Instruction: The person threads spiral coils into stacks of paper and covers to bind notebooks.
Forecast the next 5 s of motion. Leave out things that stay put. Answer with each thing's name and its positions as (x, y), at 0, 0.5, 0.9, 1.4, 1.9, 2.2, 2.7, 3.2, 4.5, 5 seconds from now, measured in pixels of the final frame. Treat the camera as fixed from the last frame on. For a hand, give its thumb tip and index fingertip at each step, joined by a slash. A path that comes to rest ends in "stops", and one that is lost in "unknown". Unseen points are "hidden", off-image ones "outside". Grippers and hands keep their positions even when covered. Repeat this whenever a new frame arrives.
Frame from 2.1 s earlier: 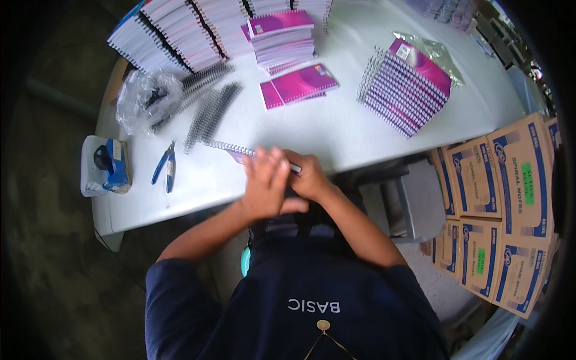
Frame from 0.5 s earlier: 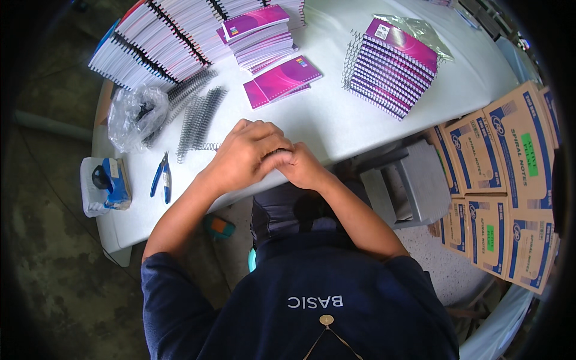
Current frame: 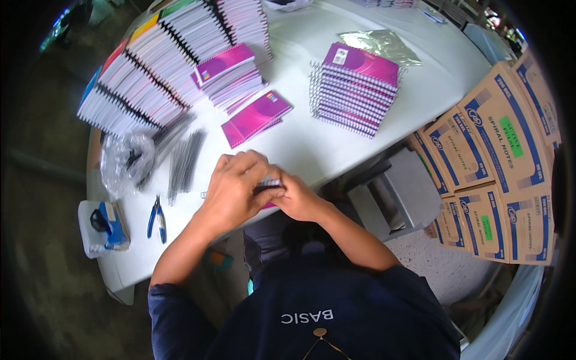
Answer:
magenta notebook: (266, 191) (363, 34) (367, 62) (362, 62) stops
magenta notebook: (261, 113) (261, 113) (261, 113) (261, 115) (273, 161) (279, 164) (271, 167) (273, 163) (272, 165) (274, 188)
wire spiral coil: hidden hidden hidden hidden hidden hidden hidden (230, 155) (215, 158) (228, 169)
left hand: (275, 192)/(268, 169) (383, 54)/(378, 39) (341, 52)/(326, 48) (261, 130)/(255, 121) (250, 166)/(246, 146) (220, 158)/(212, 146) (196, 155)/(186, 160) (222, 157)/(224, 164) (228, 153)/(227, 151) (270, 220)/(243, 179)
right hand: (266, 190)/(262, 174) (428, 74)/(426, 67) (393, 74)/(393, 68) (323, 164)/(319, 152) (288, 163)/(285, 152) (287, 170)/(284, 155) (281, 170)/(275, 160) (281, 165)/(273, 153) (280, 168)/(271, 156) (286, 193)/(275, 180)

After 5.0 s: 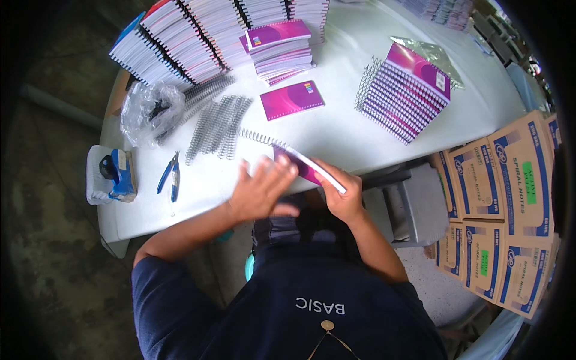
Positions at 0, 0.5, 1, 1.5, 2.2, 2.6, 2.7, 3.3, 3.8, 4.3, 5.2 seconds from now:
magenta notebook: (306, 168) (307, 187) (301, 197) (301, 179) (317, 171) (323, 172) (322, 170) (427, 68) (421, 67) stops
magenta notebook: (292, 100) (292, 100) (292, 100) (292, 100) (292, 100) (292, 100) (292, 100) (292, 100) (292, 100) (326, 174) (316, 140)
wire spiral coil: (263, 138) (260, 148) (286, 189) (277, 160) (264, 154) (258, 151) (258, 148) hidden hidden hidden hidden
left hand: (292, 199)/(276, 151) (287, 219)/(260, 171) (316, 203)/(294, 147) (318, 232)/(314, 176) (326, 176)/(332, 157) (324, 177)/(332, 166) (324, 176)/(329, 167) (408, 70)/(403, 53) (320, 68)/(312, 66) (310, 180)/(315, 148) (228, 106)/(218, 110)
right hand: (317, 177)/(310, 160) (313, 191)/(303, 178) (308, 194)/(299, 180) (305, 185)/(300, 166) (307, 177)/(303, 164) (307, 175)/(304, 164) (308, 175)/(305, 166) (452, 103)/(449, 83) (424, 148)/(432, 131) (328, 194)/(328, 191) (324, 145)/(318, 132)

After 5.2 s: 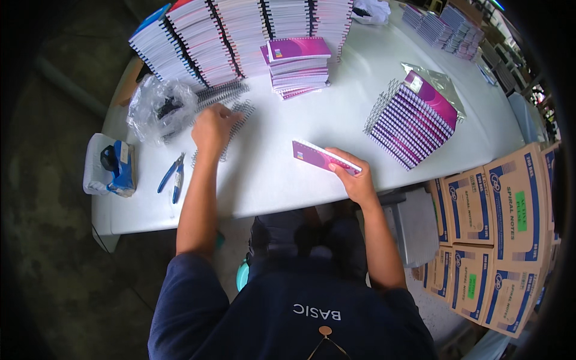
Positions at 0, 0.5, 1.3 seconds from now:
left hand: (239, 114)/(227, 117) (288, 134)/(281, 146) (307, 162)/(301, 116)

